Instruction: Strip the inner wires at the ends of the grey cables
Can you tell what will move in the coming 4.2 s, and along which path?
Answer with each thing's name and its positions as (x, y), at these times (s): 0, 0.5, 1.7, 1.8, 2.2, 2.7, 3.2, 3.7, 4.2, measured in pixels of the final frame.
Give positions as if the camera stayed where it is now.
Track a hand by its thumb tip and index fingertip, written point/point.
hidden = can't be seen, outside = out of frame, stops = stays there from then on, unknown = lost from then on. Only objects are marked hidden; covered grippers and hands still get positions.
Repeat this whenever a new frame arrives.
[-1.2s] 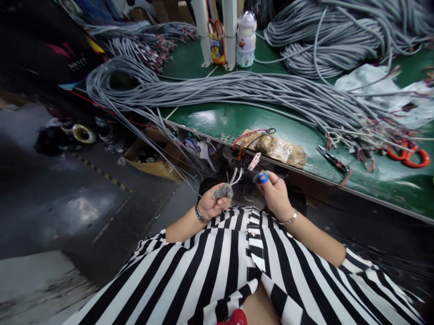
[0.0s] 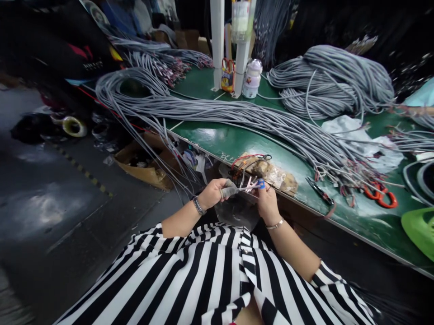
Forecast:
grey cable: (237, 190) (243, 194) (239, 193) (241, 193) (244, 194) (233, 219) (233, 227) (235, 222) (233, 222)
left hand: (237, 190)/(234, 193) (244, 196)/(238, 199) (238, 194)/(235, 196) (240, 193)/(236, 195) (244, 194)/(238, 197) (231, 222)/(227, 222) (231, 226)/(227, 227) (236, 224)/(236, 222) (234, 226)/(230, 227)
right hand: (257, 180)/(255, 189) (259, 176)/(253, 189) (260, 177)/(251, 190) (260, 177)/(252, 189) (261, 176)/(249, 186) (260, 194)/(250, 205) (245, 217)/(242, 223) (253, 223)/(252, 226) (246, 226)/(250, 228)

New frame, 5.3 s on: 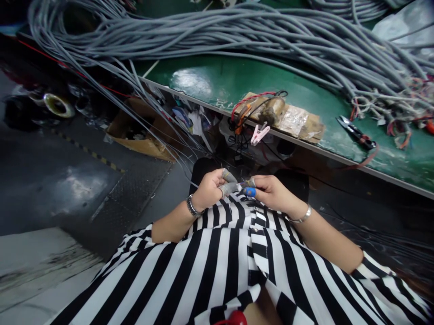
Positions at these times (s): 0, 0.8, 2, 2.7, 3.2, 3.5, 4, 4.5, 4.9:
grey cable: (238, 187) (239, 186) (237, 178) (232, 171) (228, 165) (228, 165) (233, 172) stops
small black wire cutters: (357, 134) (357, 134) (357, 134) (357, 134) (351, 131) (353, 131) (250, 181) (250, 182) (261, 170)
left hand: (239, 187)/(233, 183) (242, 191)/(238, 186) (236, 182)/(236, 181) (234, 174)/(230, 174) (228, 170)/(226, 171) (227, 170)/(225, 171) (235, 177)/(230, 178) (239, 179)/(234, 181) (237, 177)/(232, 176)
right hand: (244, 194)/(247, 200) (246, 181)/(249, 185) (261, 181)/(270, 190) (274, 178)/(266, 177) (346, 135)/(358, 139) (354, 140)/(361, 148) (258, 184)/(257, 178) (257, 184)/(255, 184) (255, 176)/(262, 170)

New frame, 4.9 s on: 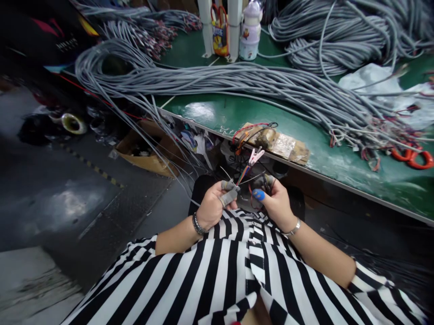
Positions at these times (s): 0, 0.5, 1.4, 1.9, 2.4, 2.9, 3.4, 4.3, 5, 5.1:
grey cable: (236, 188) (237, 193) (237, 198) (236, 190) (237, 191) (237, 194) (237, 192) (238, 196) (229, 185) (226, 182)
small black wire cutters: (258, 186) (252, 186) (252, 183) (257, 184) (248, 194) (247, 196) (251, 193) (246, 198) (283, 176) (291, 173)
left hand: (238, 192)/(233, 191) (240, 196)/(235, 195) (233, 201)/(239, 195) (235, 192)/(234, 194) (238, 194)/(234, 198) (238, 196)/(235, 199) (238, 194)/(233, 198) (243, 202)/(238, 199) (234, 192)/(229, 189) (232, 190)/(231, 182)
right hand: (253, 191)/(259, 186) (242, 190)/(244, 190) (243, 192)/(242, 188) (256, 186)/(253, 182) (251, 198)/(247, 190) (247, 201)/(250, 205) (252, 198)/(250, 191) (248, 202)/(254, 207) (281, 182)/(278, 184) (288, 180)/(286, 177)

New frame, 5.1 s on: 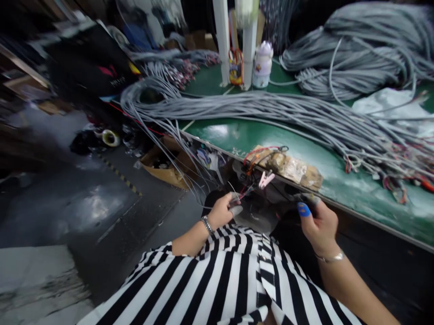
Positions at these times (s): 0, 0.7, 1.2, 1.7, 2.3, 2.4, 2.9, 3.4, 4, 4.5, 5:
small black wire cutters: (302, 200) (343, 178) (334, 168) (350, 177) (352, 177) (351, 176) (353, 179) (354, 185) stops
grey cable: hidden hidden (202, 112) (232, 114) (264, 69) (301, 131) (303, 228) (248, 225) (251, 212) (253, 217) (254, 219)
left hand: (242, 210)/(242, 201) (226, 136)/(227, 131) (217, 116)/(215, 111) (237, 118)/(232, 107) (269, 86)/(259, 82) (300, 151)/(285, 149) (305, 236)/(300, 235) (252, 230)/(251, 228) (248, 215)/(250, 215) (253, 220)/(252, 219) (256, 223)/(254, 222)
right hand: (299, 206)/(298, 202) (342, 182)/(345, 189) (351, 179)/(350, 183) (354, 178)/(354, 178) (356, 180)/(355, 177) (356, 180)/(355, 178) (360, 178)/(366, 177) (279, 225)/(276, 225) (286, 220)/(287, 221) (288, 216)/(298, 221) (283, 219)/(295, 226)

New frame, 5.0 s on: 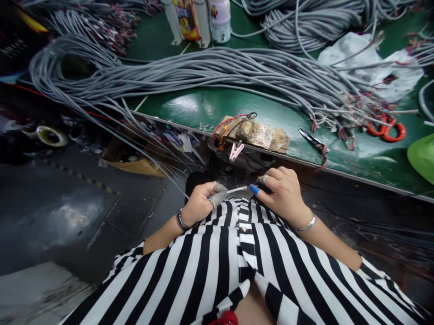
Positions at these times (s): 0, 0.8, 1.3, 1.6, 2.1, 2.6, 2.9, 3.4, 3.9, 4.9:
grey cable: (228, 192) (233, 195) (229, 183) (239, 190) (240, 192) (241, 193) (239, 190) (242, 193) stops
right hand: (255, 186)/(266, 190) (252, 187)/(252, 188) (270, 178)/(268, 179) (272, 187)/(270, 184) (273, 191)/(274, 189) (262, 190)/(263, 193) (263, 190)/(264, 192) (265, 185)/(265, 189) (270, 191)/(273, 193) (259, 191)/(263, 196)

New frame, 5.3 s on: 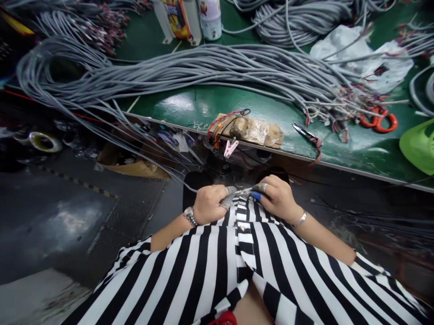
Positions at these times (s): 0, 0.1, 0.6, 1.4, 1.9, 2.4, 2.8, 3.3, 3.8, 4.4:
grey cable: (236, 193) (236, 194) (236, 199) (227, 191) (229, 191) (229, 190) (230, 190) (231, 190) (224, 179) (229, 187)
left hand: (230, 196)/(231, 197) (232, 198)/(231, 200) (235, 205)/(238, 202) (228, 190)/(222, 198) (231, 191)/(224, 199) (230, 194)/(226, 197) (232, 194)/(232, 190) (233, 194)/(235, 192) (225, 182)/(223, 182) (233, 191)/(232, 189)
right hand: (255, 191)/(255, 192) (256, 187)/(256, 189) (269, 168)/(268, 174) (255, 186)/(256, 184) (255, 187)/(257, 187) (249, 187)/(251, 191) (252, 189)/(252, 189) (249, 186)/(251, 187) (257, 189)/(258, 190) (257, 183)/(260, 184)

